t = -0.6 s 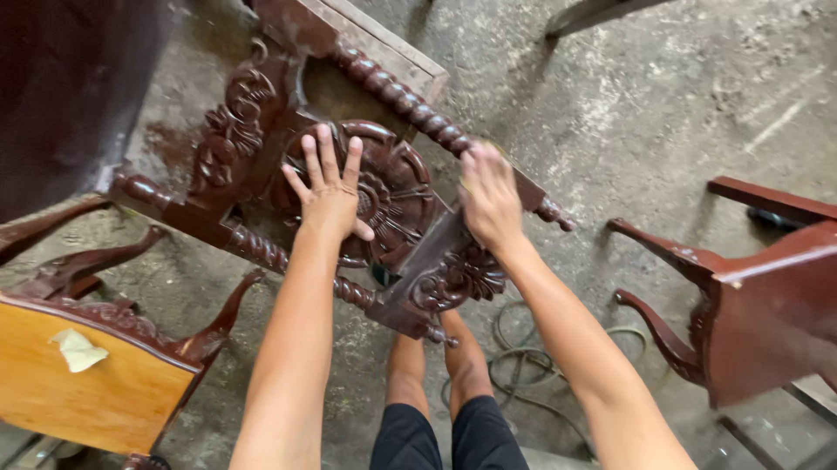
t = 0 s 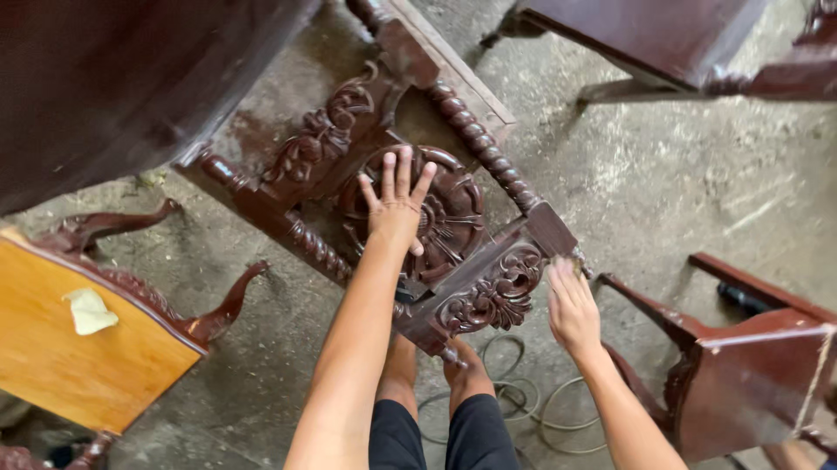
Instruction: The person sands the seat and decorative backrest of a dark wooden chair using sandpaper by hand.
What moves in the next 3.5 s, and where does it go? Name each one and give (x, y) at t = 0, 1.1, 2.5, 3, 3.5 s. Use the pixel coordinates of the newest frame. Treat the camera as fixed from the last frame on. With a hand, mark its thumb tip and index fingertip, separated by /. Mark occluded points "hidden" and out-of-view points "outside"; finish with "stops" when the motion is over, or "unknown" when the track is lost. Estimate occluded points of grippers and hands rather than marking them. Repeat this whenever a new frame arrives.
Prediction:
small yellowish piece of sandpaper: (566, 266) (494, 114) (476, 69) (493, 81) (515, 44)
left hand: (419, 253)/(427, 160) (443, 262)/(397, 196) (463, 277)/(430, 207) (478, 283)/(445, 211) (497, 233)/(458, 166)
right hand: (551, 289)/(552, 266) (510, 167)/(495, 139) (474, 110)/(466, 76) (496, 123)/(482, 94) (515, 80)/(498, 50)

